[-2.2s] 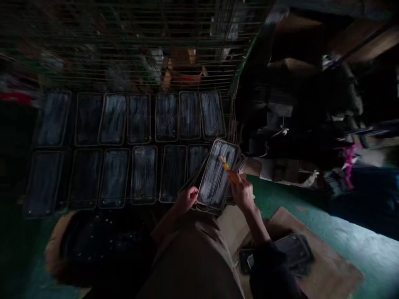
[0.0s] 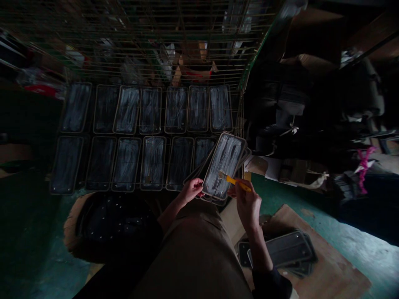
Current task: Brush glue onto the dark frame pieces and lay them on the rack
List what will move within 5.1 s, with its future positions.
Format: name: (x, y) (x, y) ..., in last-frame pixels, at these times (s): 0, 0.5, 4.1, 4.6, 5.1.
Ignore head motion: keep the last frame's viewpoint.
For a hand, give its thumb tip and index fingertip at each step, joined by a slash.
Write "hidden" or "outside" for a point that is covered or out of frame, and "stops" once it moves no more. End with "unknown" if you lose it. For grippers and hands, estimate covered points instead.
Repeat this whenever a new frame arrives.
orange-handled glue brush: (234, 181) (217, 195) hidden hidden (214, 172)
dark rectangular frame piece: (224, 166) (225, 163) hidden (92, 162) (94, 164)
right hand: (238, 184)/(237, 181) (219, 198)/(218, 195) unknown

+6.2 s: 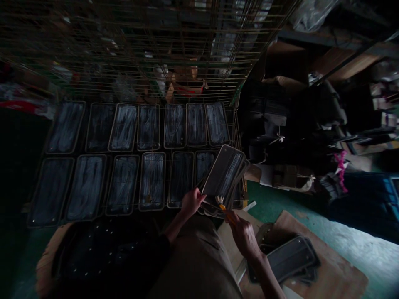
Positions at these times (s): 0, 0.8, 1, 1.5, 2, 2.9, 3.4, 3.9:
orange-handled glue brush: (227, 213) (231, 176) (220, 207) (226, 182) (227, 173) (232, 167) (239, 165) (237, 191)
left hand: (205, 195)/(200, 198) (205, 197)/(201, 199) (205, 197)/(201, 199) (202, 198)/(202, 198) (202, 199)/(205, 193) (201, 199)/(205, 186) stops
right hand: (229, 219)/(224, 214) (233, 183)/(227, 177) (224, 214)/(217, 208) (230, 184)/(227, 182) (232, 174)/(230, 172) (234, 170)/(230, 167) (241, 168)/(236, 164) (241, 200)/(234, 193)

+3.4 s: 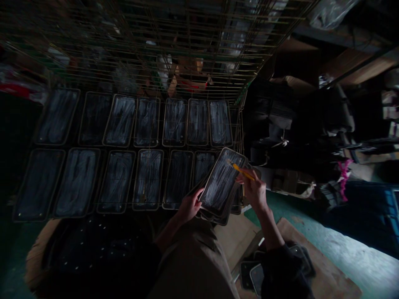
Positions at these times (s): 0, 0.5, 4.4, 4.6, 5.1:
orange-handled glue brush: (241, 171) (237, 199) (235, 195) (274, 231) outside
dark rectangular frame piece: (223, 180) (223, 180) (87, 114) (87, 114) hidden
dark rectangular frame piece: hidden hidden (214, 184) (223, 189) (231, 199)
left hand: (199, 203)/(203, 189) (200, 203)/(203, 190) (152, 175)/(151, 178) (193, 200)/(190, 196) unknown
right hand: (243, 175)/(239, 170) (241, 209)/(234, 200) (237, 205)/(238, 197) (274, 242)/(274, 232) outside

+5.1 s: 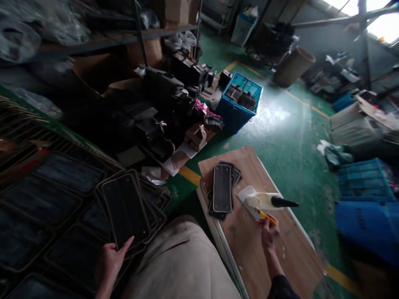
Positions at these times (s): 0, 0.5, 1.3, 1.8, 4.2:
orange-handled glue brush: (266, 217) (263, 205) (264, 209) (264, 207) (177, 208)
dark rectangular frame piece: (114, 216) (132, 210) (131, 209) (132, 210) (118, 217)
right hand: (267, 215)/(266, 214) (263, 202)/(261, 202) (263, 210)/(263, 208) (268, 204)/(267, 206) (183, 212)/(183, 204)

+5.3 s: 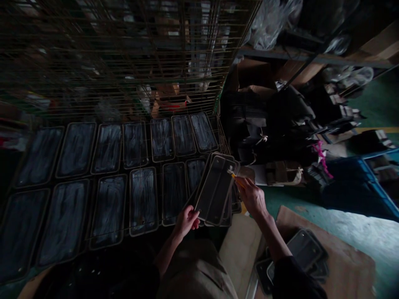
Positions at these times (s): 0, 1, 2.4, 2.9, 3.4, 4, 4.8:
orange-handled glue brush: (238, 182) (222, 227) (219, 171) (218, 173) (202, 226) (215, 196) (236, 193)
right hand: (239, 184)/(235, 178) (226, 232)/(220, 225) (220, 175)/(217, 170) (219, 177)/(217, 172) (205, 234)/(199, 226) (217, 203)/(214, 197) (237, 198)/(236, 192)

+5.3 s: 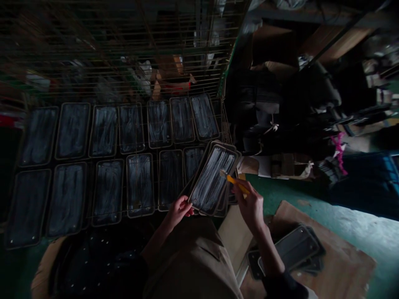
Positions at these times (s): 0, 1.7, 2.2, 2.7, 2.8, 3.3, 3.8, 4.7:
orange-handled glue brush: (234, 182) hidden hidden hidden hidden (235, 165) (233, 163) (224, 205)
dark rectangular frame piece: (213, 179) (170, 150) (101, 126) stops
dark rectangular frame piece: hidden (207, 152) (207, 152) (207, 152) (207, 152) (207, 152) (213, 174) (215, 173)
left hand: (194, 203)/(191, 204) (104, 161)/(133, 145) (81, 143)/(79, 140) (81, 146)/(76, 145) (82, 146)/(78, 147) (156, 183)/(154, 185) (201, 196)/(194, 198) (201, 193)/(198, 197)

